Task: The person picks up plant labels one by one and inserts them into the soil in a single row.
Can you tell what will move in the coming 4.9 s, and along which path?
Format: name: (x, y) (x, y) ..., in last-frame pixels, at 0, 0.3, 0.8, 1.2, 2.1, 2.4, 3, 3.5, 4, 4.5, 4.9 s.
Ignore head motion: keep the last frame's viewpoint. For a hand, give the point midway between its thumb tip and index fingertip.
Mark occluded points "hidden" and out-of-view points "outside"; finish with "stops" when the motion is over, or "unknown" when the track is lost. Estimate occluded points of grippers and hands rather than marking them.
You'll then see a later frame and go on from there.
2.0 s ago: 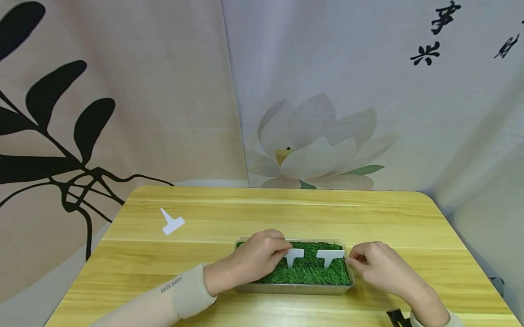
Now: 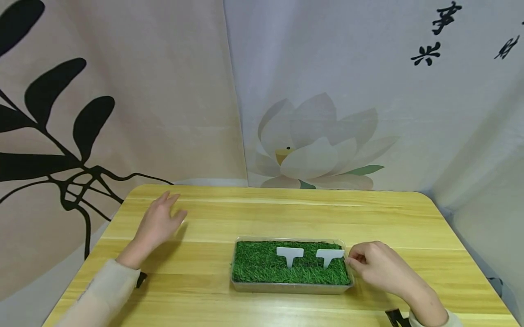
white T-shaped plant label: hidden hidden hidden (176, 216) (184, 214) (180, 219) (178, 219) (177, 219) (176, 218) (173, 214) (171, 205)
left hand: (180, 204) (176, 215) (173, 226) (174, 219) (176, 218) (172, 221) (174, 222) (174, 221) (171, 222) (163, 212) (159, 201)

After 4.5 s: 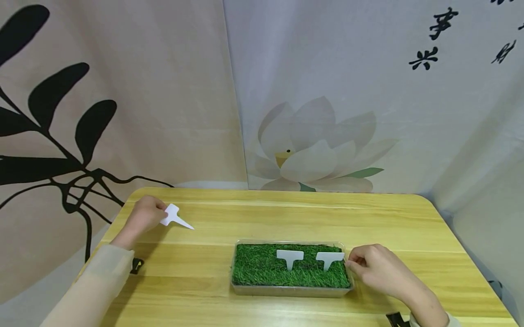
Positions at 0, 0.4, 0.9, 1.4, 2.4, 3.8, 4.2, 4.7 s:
white T-shaped plant label: (174, 216) (172, 207) (177, 199) (181, 198) (203, 204) (237, 236) (242, 243) (247, 250)
left hand: (163, 215) (160, 203) (165, 198) (169, 197) (192, 204) (227, 232) (234, 239) (240, 246)

